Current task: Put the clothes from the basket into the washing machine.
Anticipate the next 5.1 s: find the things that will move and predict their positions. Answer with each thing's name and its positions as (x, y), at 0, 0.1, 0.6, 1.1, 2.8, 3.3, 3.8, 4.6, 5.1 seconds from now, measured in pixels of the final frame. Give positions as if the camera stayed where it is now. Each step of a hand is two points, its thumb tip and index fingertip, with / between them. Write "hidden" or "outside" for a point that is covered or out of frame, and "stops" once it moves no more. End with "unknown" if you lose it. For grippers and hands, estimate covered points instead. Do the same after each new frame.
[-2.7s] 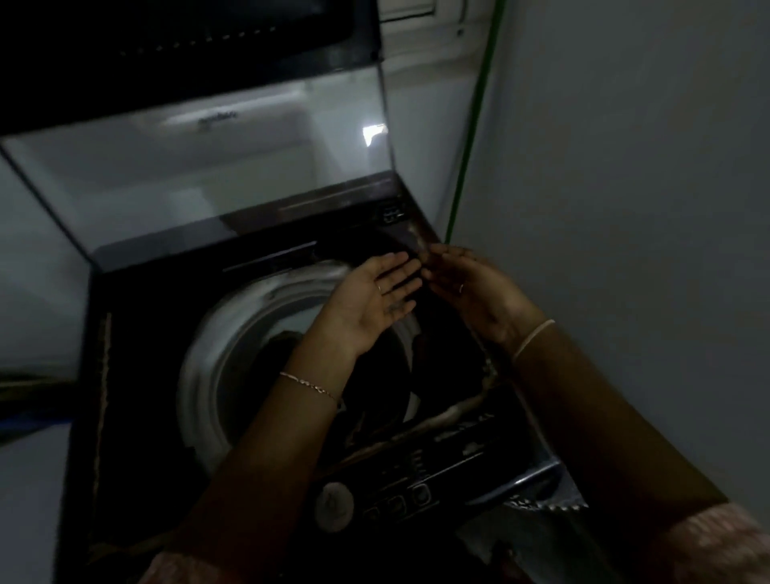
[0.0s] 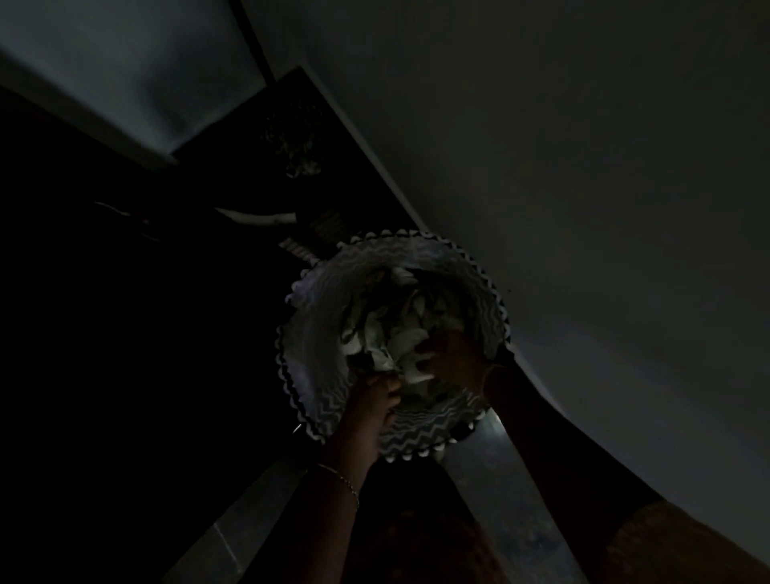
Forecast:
green and white floral bedsheet: (399, 334) (404, 342) (374, 393) (377, 504) hidden hidden hidden hidden hidden
left hand: (394, 381)/(402, 375) (390, 382)/(396, 378) (386, 421)/(306, 349) (412, 569)/(308, 304) unknown
right hand: (422, 365)/(422, 352) (428, 368)/(425, 352) (390, 358)/(395, 351) (256, 338)/(218, 316) unknown

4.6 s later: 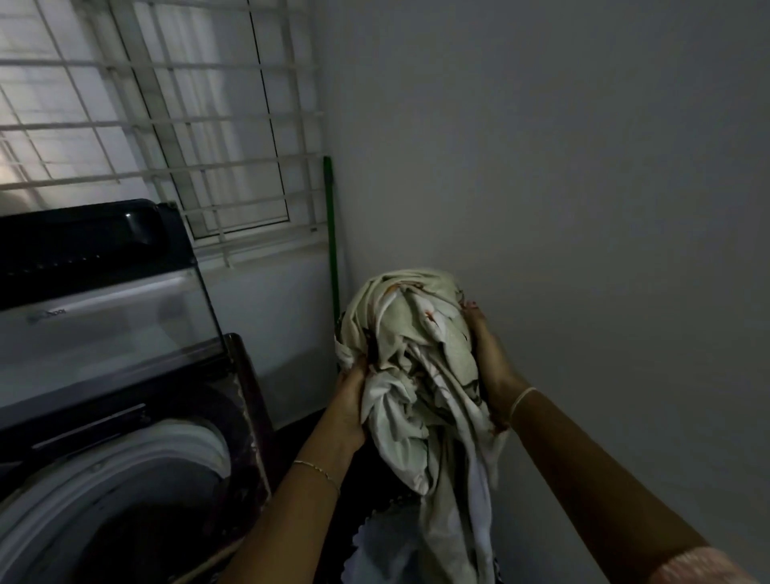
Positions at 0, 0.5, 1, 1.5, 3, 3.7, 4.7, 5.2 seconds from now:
green and white floral bedsheet: (419, 367) (405, 342) (390, 316) (393, 321) (394, 357) (379, 325) (389, 299) (393, 315)

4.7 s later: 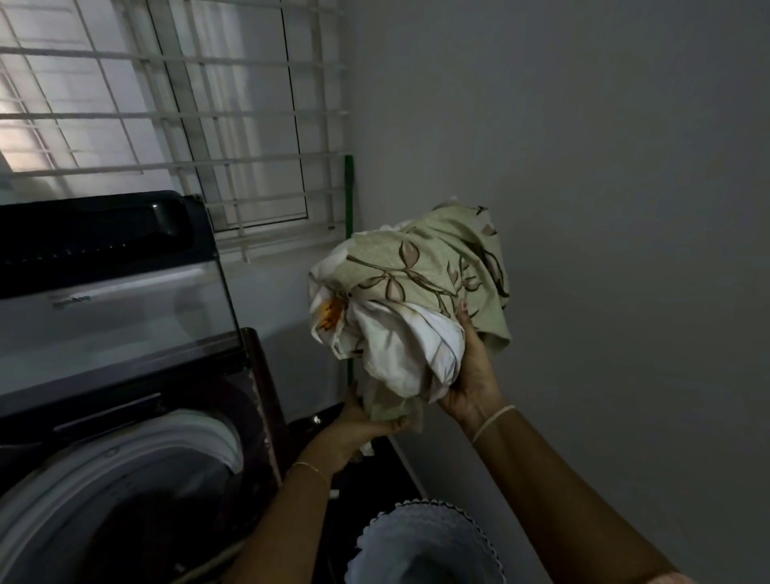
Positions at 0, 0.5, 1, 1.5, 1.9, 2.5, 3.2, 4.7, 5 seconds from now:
green and white floral bedsheet: (411, 301) (415, 318) (417, 313) (393, 308) (373, 318) (405, 336) (420, 354) (142, 409) (80, 463)
left hand: (414, 424)/(377, 385) (342, 342)/(371, 336) (391, 355)/(405, 333) (368, 319)/(400, 319) (368, 314)/(365, 314) (393, 325)/(391, 318) (397, 338)/(408, 337) (94, 398)/(138, 386) (20, 463)/(63, 458)
right hand: (450, 303)/(401, 312) (455, 332)/(421, 346) (425, 330)/(429, 332) (419, 333)/(431, 311) (430, 321)/(456, 356) (450, 270)/(446, 272) (487, 284)/(457, 306) (258, 346)/(221, 350) (184, 393)/(173, 406)

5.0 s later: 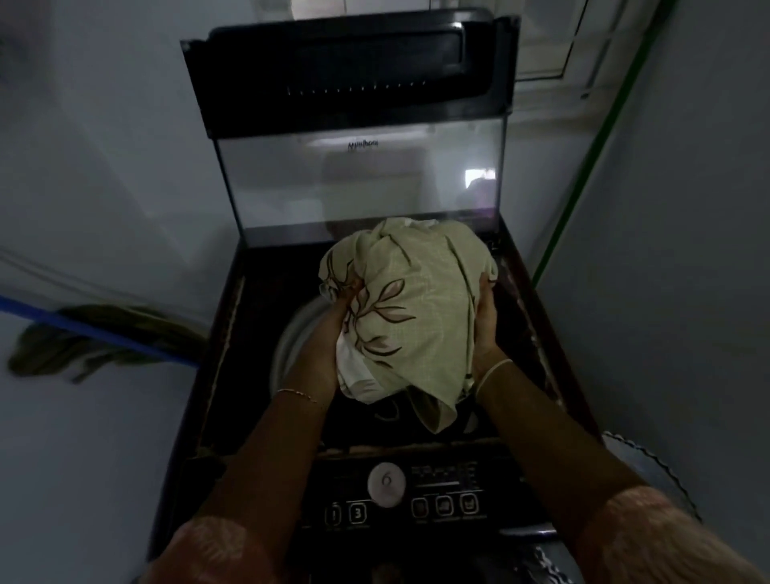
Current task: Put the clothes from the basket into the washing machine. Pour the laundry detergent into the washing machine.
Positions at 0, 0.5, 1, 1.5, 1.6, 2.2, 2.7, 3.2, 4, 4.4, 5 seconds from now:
green and white floral bedsheet: (410, 313) (393, 345) (391, 383) (401, 398) stops
left hand: (348, 294)/(377, 300) (350, 338)/(371, 345) (369, 380)/(367, 378) (358, 337)/(366, 338) (355, 327)/(365, 326) (235, 445)/(250, 428) outside outside outside outside outside
right hand: (483, 270)/(449, 277) (453, 316)/(432, 322) (427, 359)/(424, 365) (408, 338)/(398, 340) (405, 334)/(392, 333) (313, 411)/(296, 429) outside outside outside outside outside

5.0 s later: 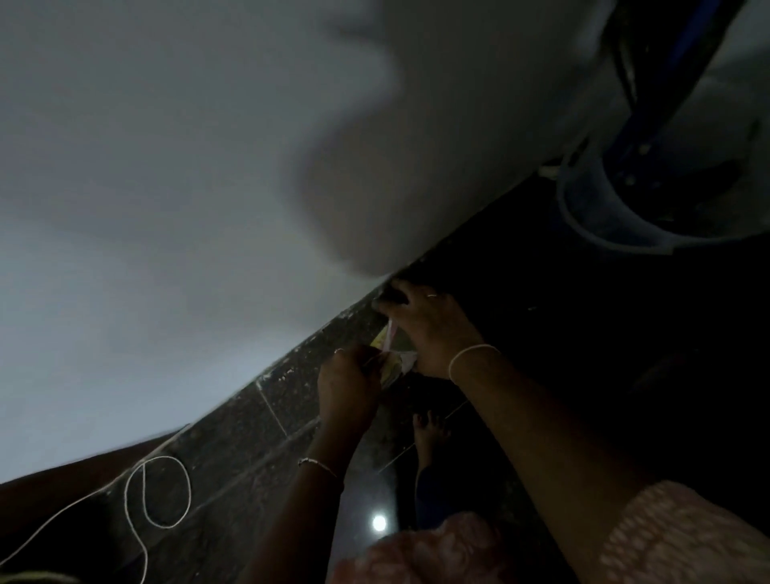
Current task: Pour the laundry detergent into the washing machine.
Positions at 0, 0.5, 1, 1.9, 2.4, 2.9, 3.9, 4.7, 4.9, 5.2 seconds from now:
colorful laundry detergent packet: (392, 355) outside hidden hidden hidden hidden hidden hidden hidden hidden
left hand: (379, 358)/(381, 351) outside/(345, 557) unknown
right hand: (410, 362)/(376, 300) (398, 551)/(403, 523) unknown

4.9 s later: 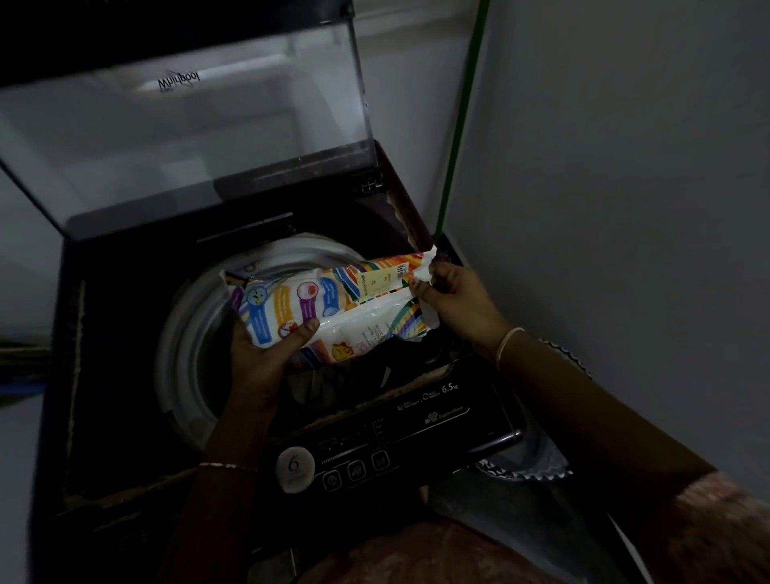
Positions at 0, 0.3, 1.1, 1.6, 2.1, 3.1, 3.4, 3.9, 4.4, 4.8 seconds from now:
colorful laundry detergent packet: (336, 308) (334, 303) (339, 284) (336, 287) (340, 276) (335, 272) (337, 271) (338, 273) (340, 282) (340, 288)
left hand: (312, 328)/(284, 303) (308, 316)/(281, 289) (318, 294)/(283, 265) (313, 295)/(286, 266) (319, 286)/(292, 255) (310, 281)/(282, 248) (314, 279)/(287, 246) (315, 281)/(289, 248) (318, 291)/(294, 254) (319, 298)/(292, 256)
right hand: (413, 281)/(407, 285) (406, 277)/(418, 298) (419, 266)/(413, 274) (416, 271)/(410, 275) (421, 262)/(415, 270) (420, 256)/(410, 260) (420, 255)/(412, 258) (423, 261)/(416, 264) (427, 274)/(425, 281) (430, 282)/(425, 291)

